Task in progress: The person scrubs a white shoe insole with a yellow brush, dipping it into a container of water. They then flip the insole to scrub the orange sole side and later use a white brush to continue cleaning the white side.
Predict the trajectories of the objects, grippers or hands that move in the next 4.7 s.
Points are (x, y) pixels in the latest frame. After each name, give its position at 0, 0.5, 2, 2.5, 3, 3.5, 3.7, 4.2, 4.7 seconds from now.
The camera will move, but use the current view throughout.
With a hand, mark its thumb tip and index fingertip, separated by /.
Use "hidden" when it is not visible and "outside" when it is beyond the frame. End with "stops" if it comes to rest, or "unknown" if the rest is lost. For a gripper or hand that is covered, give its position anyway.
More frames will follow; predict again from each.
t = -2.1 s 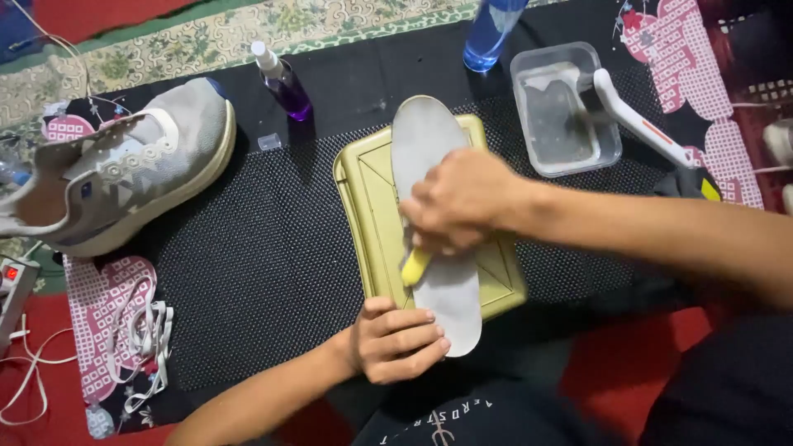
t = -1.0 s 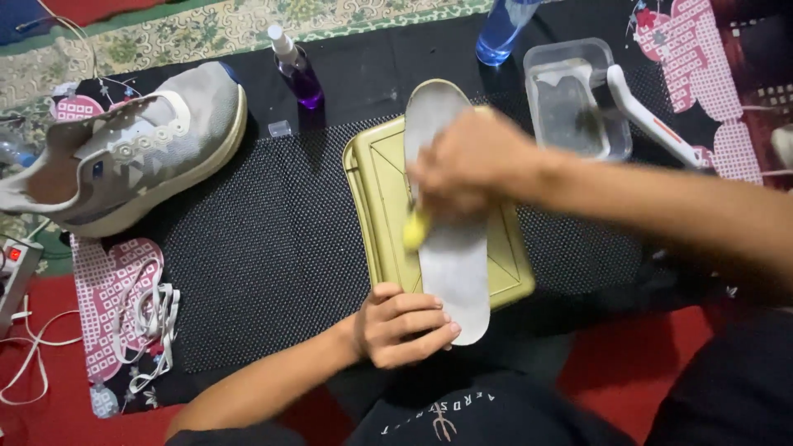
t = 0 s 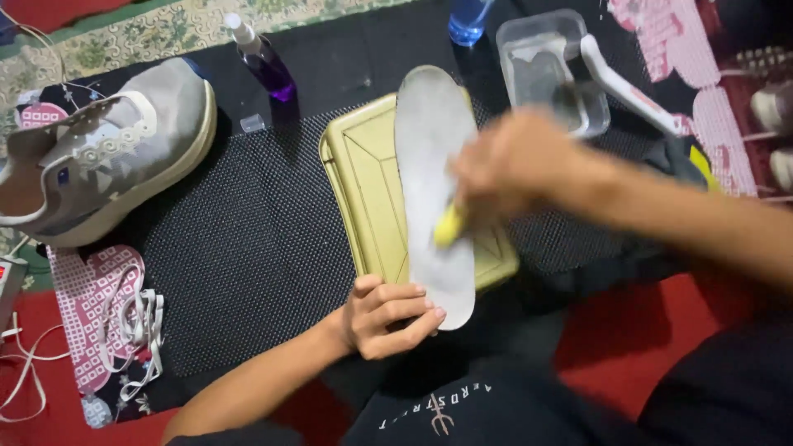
yellow scrub brush: (458, 213) (471, 158) (441, 41) (500, 87) (503, 159) (516, 164) (514, 163) (509, 170) (508, 171)
white shoe insole: (436, 198) (437, 201) (441, 218) (437, 206) stops
left hand: (440, 323)/(440, 317) (435, 314)/(440, 317) (443, 318)/(443, 324) (435, 310)/(439, 314) (434, 339)/(436, 325) (387, 246)/(393, 228) (369, 77)/(377, 67) (349, 17)/(345, 21) outside
right hand: (462, 198)/(478, 169) (477, 117)/(507, 115) outside/(474, 12) (473, 112)/(519, 102) (462, 173)/(502, 183) (471, 174)/(497, 193) (476, 179)/(489, 186) (479, 178)/(493, 194) (478, 180)/(492, 194)

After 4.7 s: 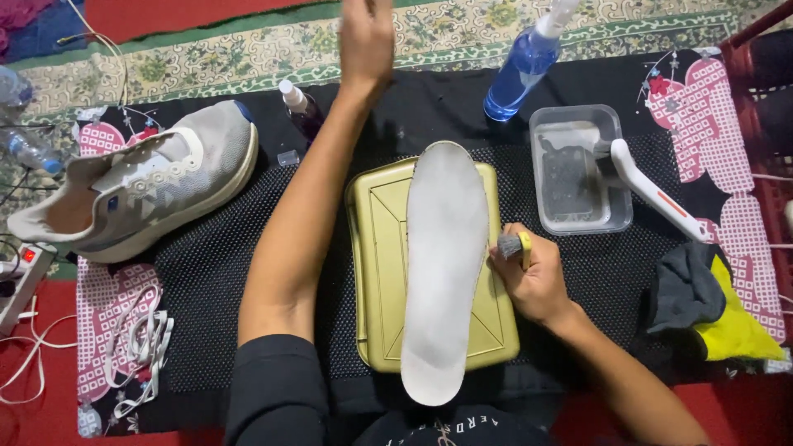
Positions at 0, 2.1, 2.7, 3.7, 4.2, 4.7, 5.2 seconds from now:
yellow scrub brush: (520, 248) (522, 242) (527, 242) (592, 210) (593, 204) (531, 228) (448, 232)
white shoe insole: (442, 271) (442, 271) (442, 271) (437, 295) (437, 287) (442, 294) (442, 295)
left hand: outside/(386, 1) outside/(468, 436) outside (423, 431)/(430, 383) (405, 404)/(426, 361) (402, 401)/(426, 357) (413, 408)/(431, 357)
right hand: (489, 252)/(501, 266) (494, 253)/(501, 264) (505, 259)/(508, 258) (591, 220)/(610, 211) (599, 215)/(616, 208) (561, 193)/(575, 222) (440, 243)/(486, 233)

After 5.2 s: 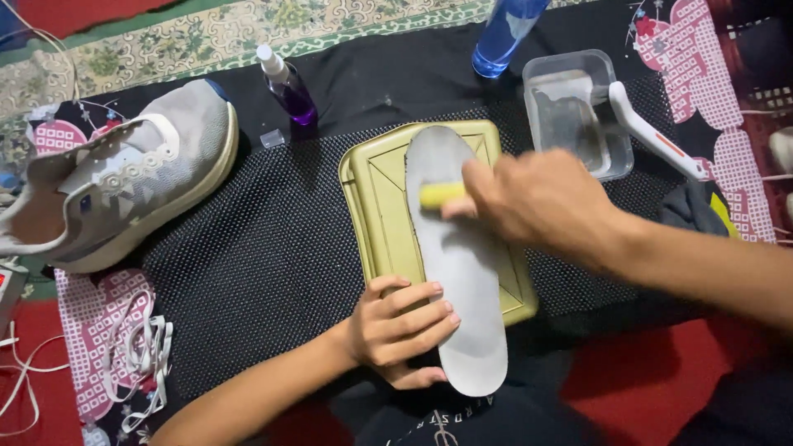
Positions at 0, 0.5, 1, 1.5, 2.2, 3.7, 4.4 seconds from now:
yellow scrub brush: (458, 193) (455, 180) (445, 246) (451, 132) (449, 160) (498, 185) (480, 152)
right hand: (452, 205)/(498, 189) (467, 200)/(481, 185) (450, 239)/(474, 230) (452, 151)/(472, 151) (445, 173)/(471, 172) (495, 178)/(517, 184) (485, 158)/(509, 165)

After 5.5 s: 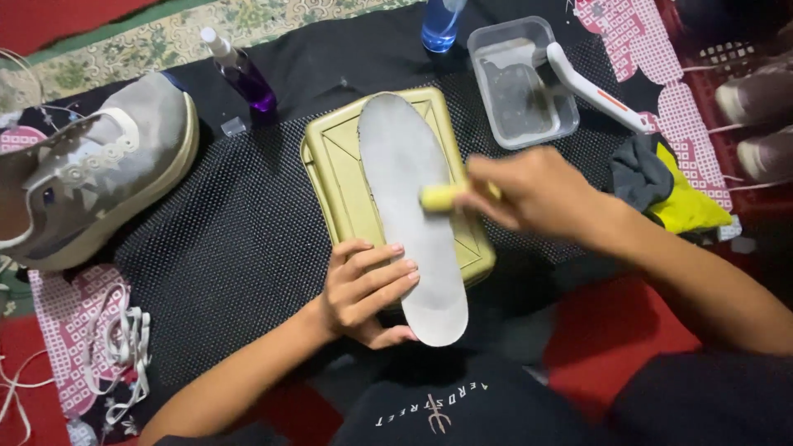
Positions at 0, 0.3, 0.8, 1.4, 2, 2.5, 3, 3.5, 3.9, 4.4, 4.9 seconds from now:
yellow scrub brush: (458, 196) (460, 233) (472, 214) (458, 138) (422, 194) (417, 118) (400, 186) (384, 138) (382, 196) (423, 122) (441, 215)
right hand: (465, 201)/(482, 197) (463, 222)/(476, 215) (477, 208)/(495, 204) (454, 149)/(480, 145) (415, 151)/(426, 145) (418, 103)/(435, 97) (402, 159)/(404, 140) (386, 117)/(402, 106) (390, 149)/(396, 137) (416, 116)/(429, 98) (437, 190)/(439, 166)

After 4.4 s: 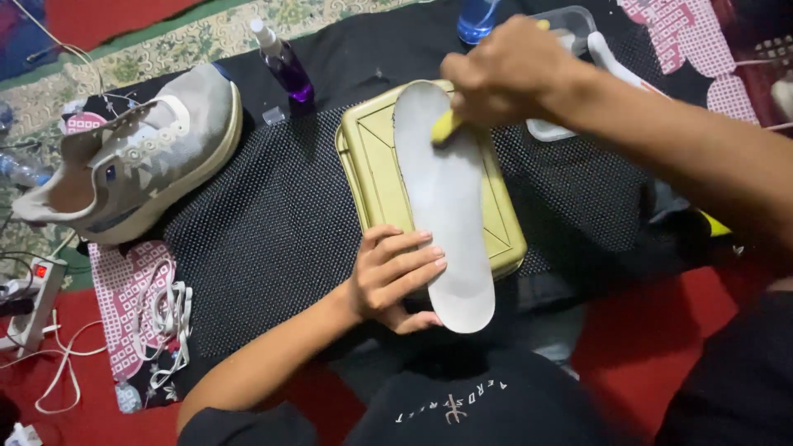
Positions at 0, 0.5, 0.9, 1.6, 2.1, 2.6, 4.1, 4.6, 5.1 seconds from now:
yellow scrub brush: (456, 114) (470, 207) (484, 170) (477, 167) (460, 210) (457, 152) (419, 162) (415, 224) (451, 152)
white shoe insole: (446, 207) (442, 205) (443, 203) (445, 206) (444, 208) (443, 193) (436, 181) (437, 179) (440, 175)
left hand: (444, 321)/(446, 264) (443, 320)/(445, 261) (444, 317)/(445, 261) (443, 312)/(443, 259) (444, 319)/(446, 263) (458, 295)/(461, 295) (451, 297)/(456, 288) stops
right hand: (450, 109)/(463, 91) (467, 182)/(471, 158) (475, 155)/(487, 139) (467, 151)/(483, 140) (445, 174)/(463, 166) (452, 127)/(472, 110) (419, 151)/(424, 128) (418, 188)/(423, 168) (442, 146)/(462, 128)

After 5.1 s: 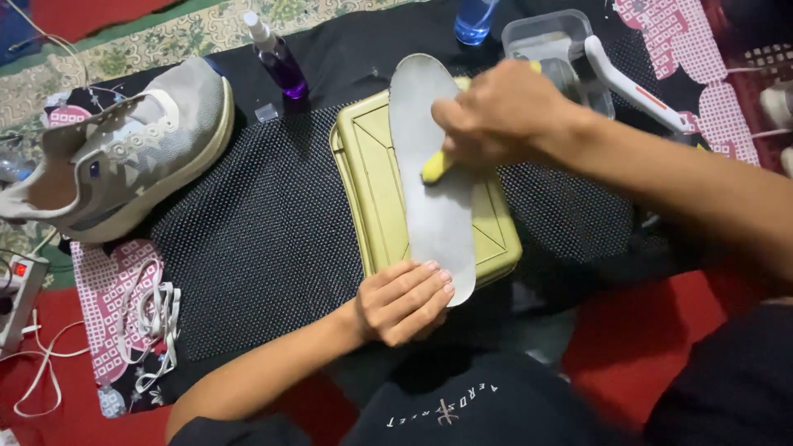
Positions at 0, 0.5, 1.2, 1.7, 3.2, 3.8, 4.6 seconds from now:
yellow scrub brush: (446, 156) (465, 218) (482, 186) (479, 234) (421, 226) (443, 214) (519, 143)
left hand: (446, 300)/(449, 291) (445, 301)/(449, 289) (446, 299)/(449, 288) (445, 299)/(448, 288) (438, 296)/(449, 295) (440, 295)/(448, 293) (435, 287)/(440, 288)
right hand: (437, 149)/(457, 132) (462, 209)/(458, 181) (474, 179)/(485, 160) (474, 220)/(476, 196) (417, 214)/(426, 188) (446, 204)/(447, 176) (528, 132)/(547, 135)

